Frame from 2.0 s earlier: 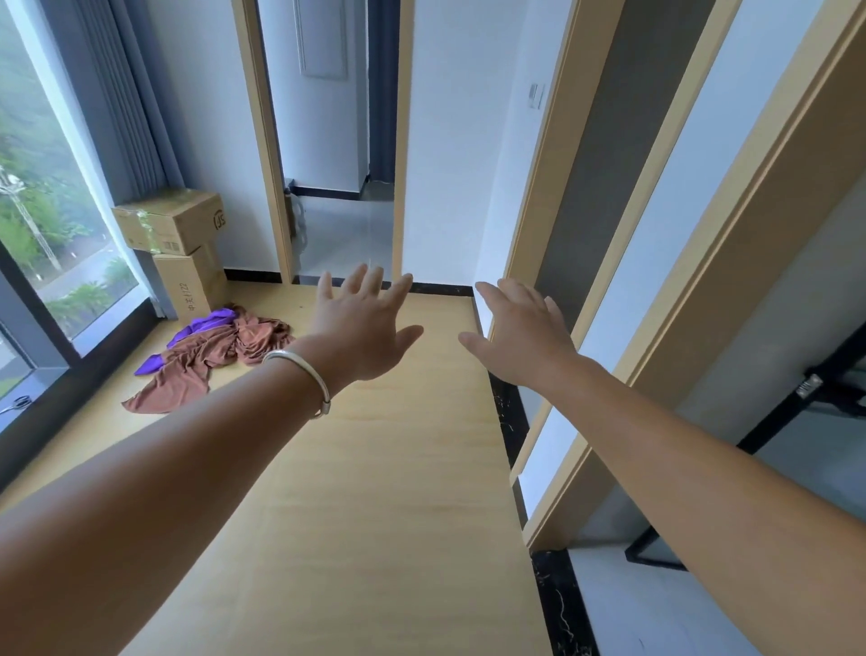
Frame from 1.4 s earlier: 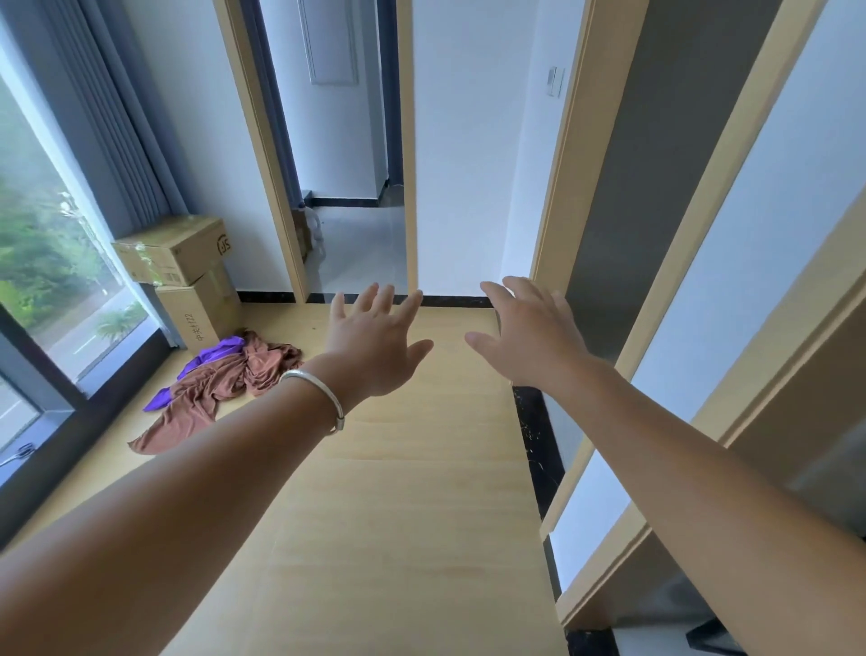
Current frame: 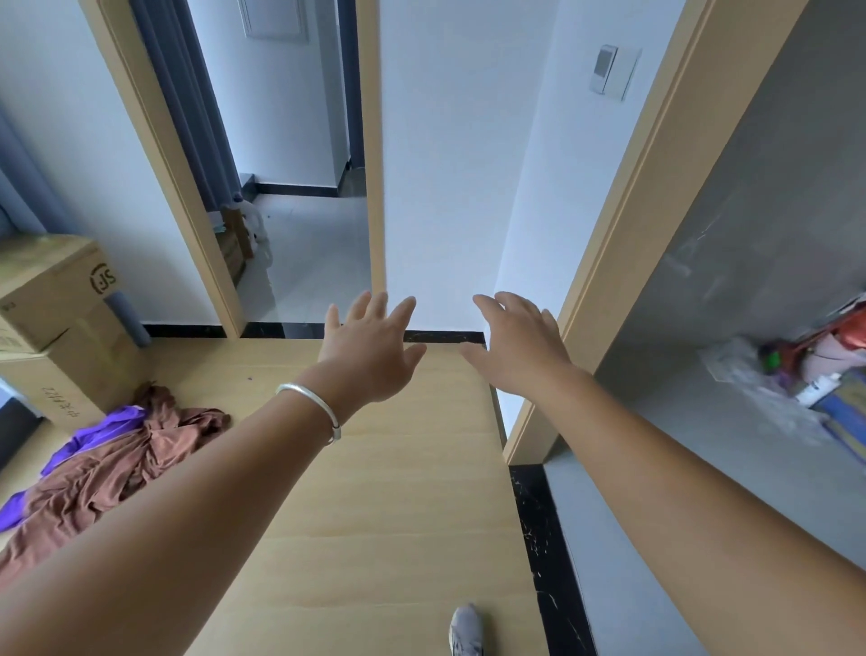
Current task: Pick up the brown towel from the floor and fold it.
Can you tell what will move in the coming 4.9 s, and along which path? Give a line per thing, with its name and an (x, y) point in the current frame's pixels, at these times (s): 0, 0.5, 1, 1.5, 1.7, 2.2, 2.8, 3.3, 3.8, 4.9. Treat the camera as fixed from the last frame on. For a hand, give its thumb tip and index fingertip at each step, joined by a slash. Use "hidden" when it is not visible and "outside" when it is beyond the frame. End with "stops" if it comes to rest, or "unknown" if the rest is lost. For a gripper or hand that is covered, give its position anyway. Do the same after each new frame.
left hand: (422, 339)/(409, 293) (451, 237)/(439, 207) (443, 199)/(433, 175) (353, 163)/(338, 145) (305, 178)/(286, 163) (200, 227)/(167, 223) (174, 315)/(145, 328) (161, 409)/(138, 419) (191, 469)/(176, 476) (196, 463)/(196, 471)
right hand: (466, 340)/(477, 295) (476, 239)/(482, 210) (464, 201)/(469, 178) (375, 162)/(373, 145) (323, 172)/(316, 155) (220, 214)/(196, 203) (190, 285)/(162, 284) (176, 368)/(162, 369) (216, 444)/(199, 445) (195, 430)/(194, 430)

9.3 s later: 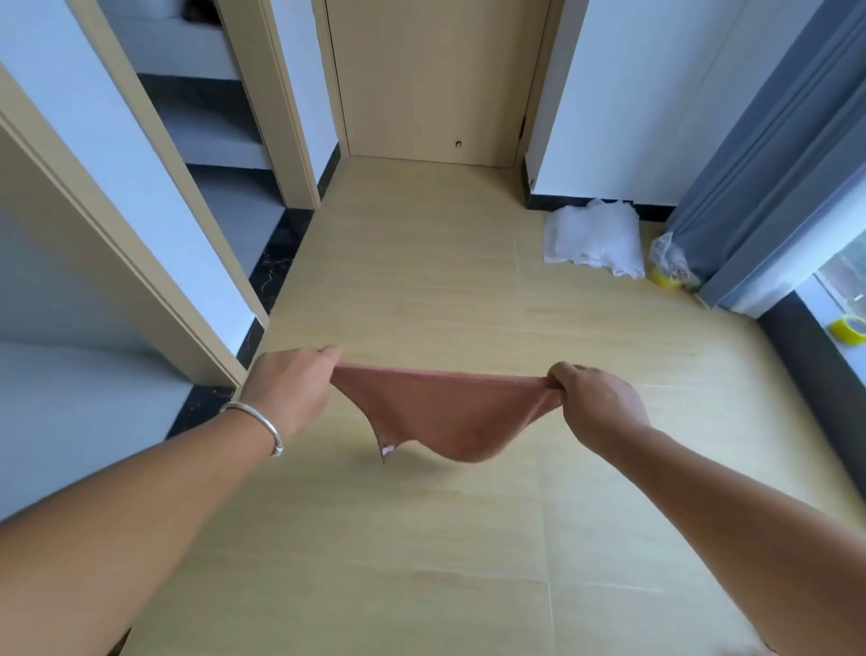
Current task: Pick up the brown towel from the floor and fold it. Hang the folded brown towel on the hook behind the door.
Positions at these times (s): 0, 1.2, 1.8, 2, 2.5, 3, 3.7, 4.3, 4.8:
brown towel: (447, 408) (422, 587) (420, 542) (421, 531) (422, 528) (423, 525) (426, 536) (412, 475) hidden
left hand: (303, 368)/(331, 358) outside (349, 512)/(351, 515) (357, 482)/(360, 481) (383, 539)/(385, 509) (380, 597)/(382, 566) (358, 564)/(379, 530) (259, 424)/(313, 385) unknown
right hand: (577, 389)/(558, 387) outside (474, 509)/(478, 511) (470, 477)/(476, 479) (446, 527)/(440, 506) (456, 589)/(440, 556) (486, 556)/(474, 556) (541, 428)/(503, 429) unknown

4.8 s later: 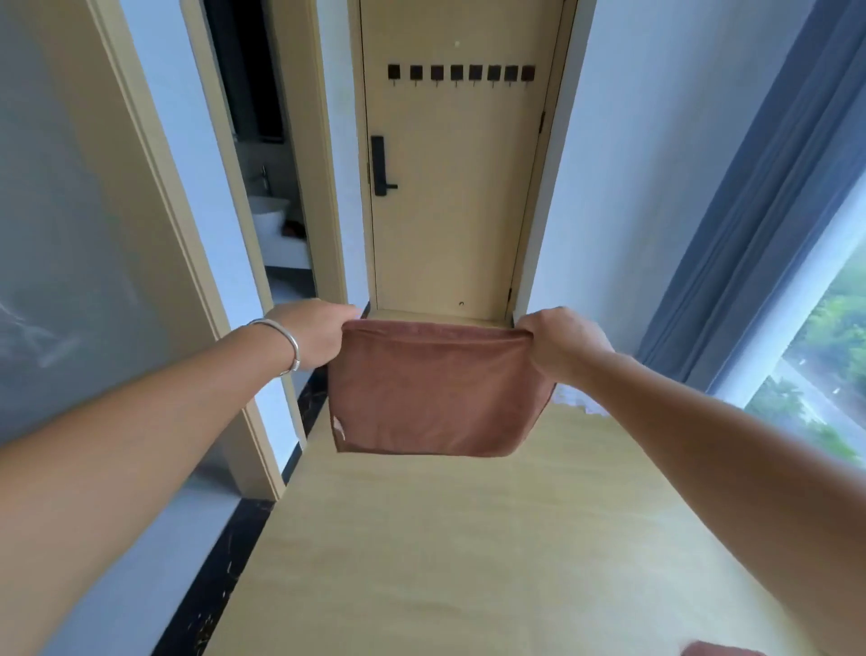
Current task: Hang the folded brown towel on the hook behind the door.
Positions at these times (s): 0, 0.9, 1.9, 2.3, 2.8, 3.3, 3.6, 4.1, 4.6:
brown towel: (436, 387) (516, 368) (421, 273) (422, 250) (438, 214) (423, 183) (411, 162) (407, 147) (412, 137)
left hand: (334, 320)/(351, 332) (424, 263)/(385, 284) (359, 217)/(352, 222) (367, 201)/(361, 209) (393, 171)/(386, 177) (384, 137)/(379, 146) (376, 117)/(369, 124) (376, 107)/(370, 115) (384, 97)/(381, 105)
right hand: (548, 337)/(522, 343) (649, 271)/(614, 283) (506, 208)/(497, 216) (496, 198)/(487, 206) (495, 168)/(490, 176) (478, 143)/(471, 147) (457, 121)/(451, 121) (449, 114)/(445, 113) (449, 103)/(446, 105)

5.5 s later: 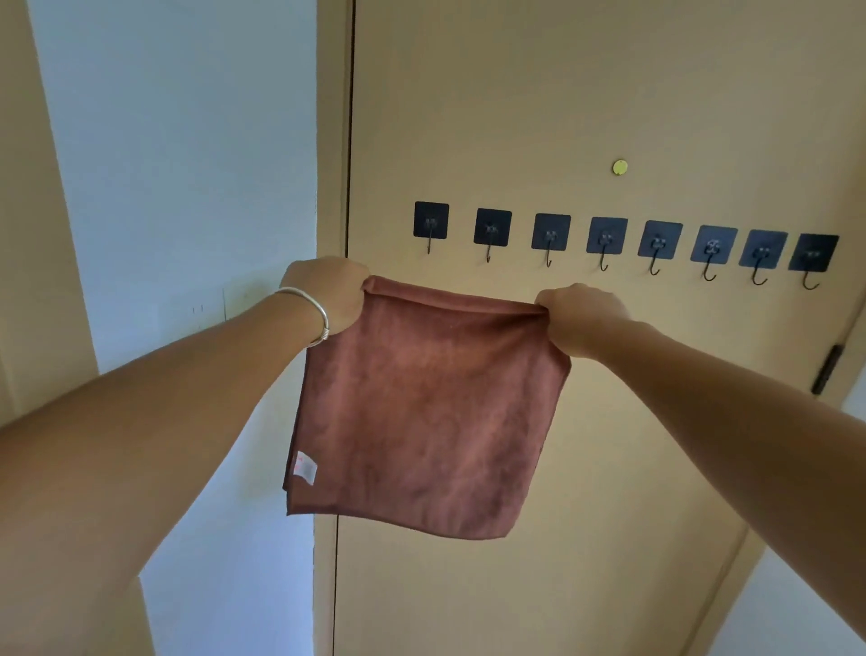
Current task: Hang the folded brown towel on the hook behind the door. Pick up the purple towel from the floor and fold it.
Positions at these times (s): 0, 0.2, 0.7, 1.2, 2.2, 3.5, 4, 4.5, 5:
brown towel: (425, 406) (408, 354) (413, 331) (417, 293) (416, 338) (429, 292) hidden hidden hidden
left hand: (349, 281)/(353, 295) (345, 266)/(345, 280) (347, 262)/(369, 252) (356, 239)/(389, 227) (400, 305)/(400, 302) (618, 299)/(628, 266) outside outside unknown
right hand: (557, 308)/(541, 314) (529, 293)/(517, 299) (505, 273)/(484, 264) (486, 254)/(466, 237) (439, 318)/(435, 303) (719, 340)/(734, 303) outside unknown

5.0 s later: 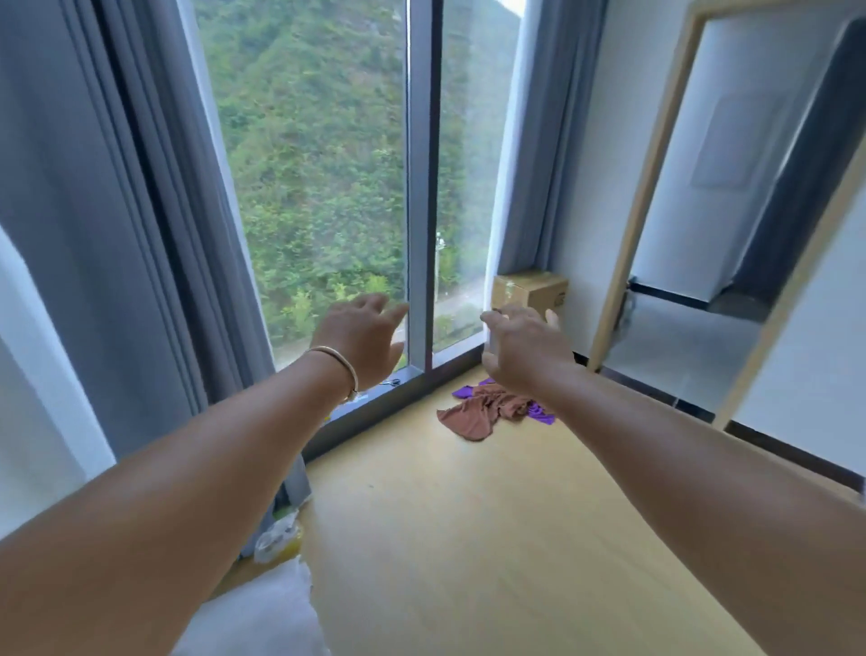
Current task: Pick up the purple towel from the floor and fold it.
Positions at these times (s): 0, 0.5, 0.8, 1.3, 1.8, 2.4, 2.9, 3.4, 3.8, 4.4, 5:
left hand: (405, 339)/(405, 295) (688, 360)/(697, 303) (848, 352)/(865, 298) outside (855, 303)/(856, 274) (862, 305)/(862, 282) (864, 315)/(858, 296) (820, 291)/(816, 276) (748, 281)/(740, 270) (674, 279)/(660, 272) (613, 299)/(599, 297)
right hand: (484, 351)/(483, 314) (807, 389)/(810, 351) outside outside outside outside outside (859, 289)/(862, 282) (775, 279)/(772, 273) (694, 270)/(684, 264) (629, 287)/(620, 284)

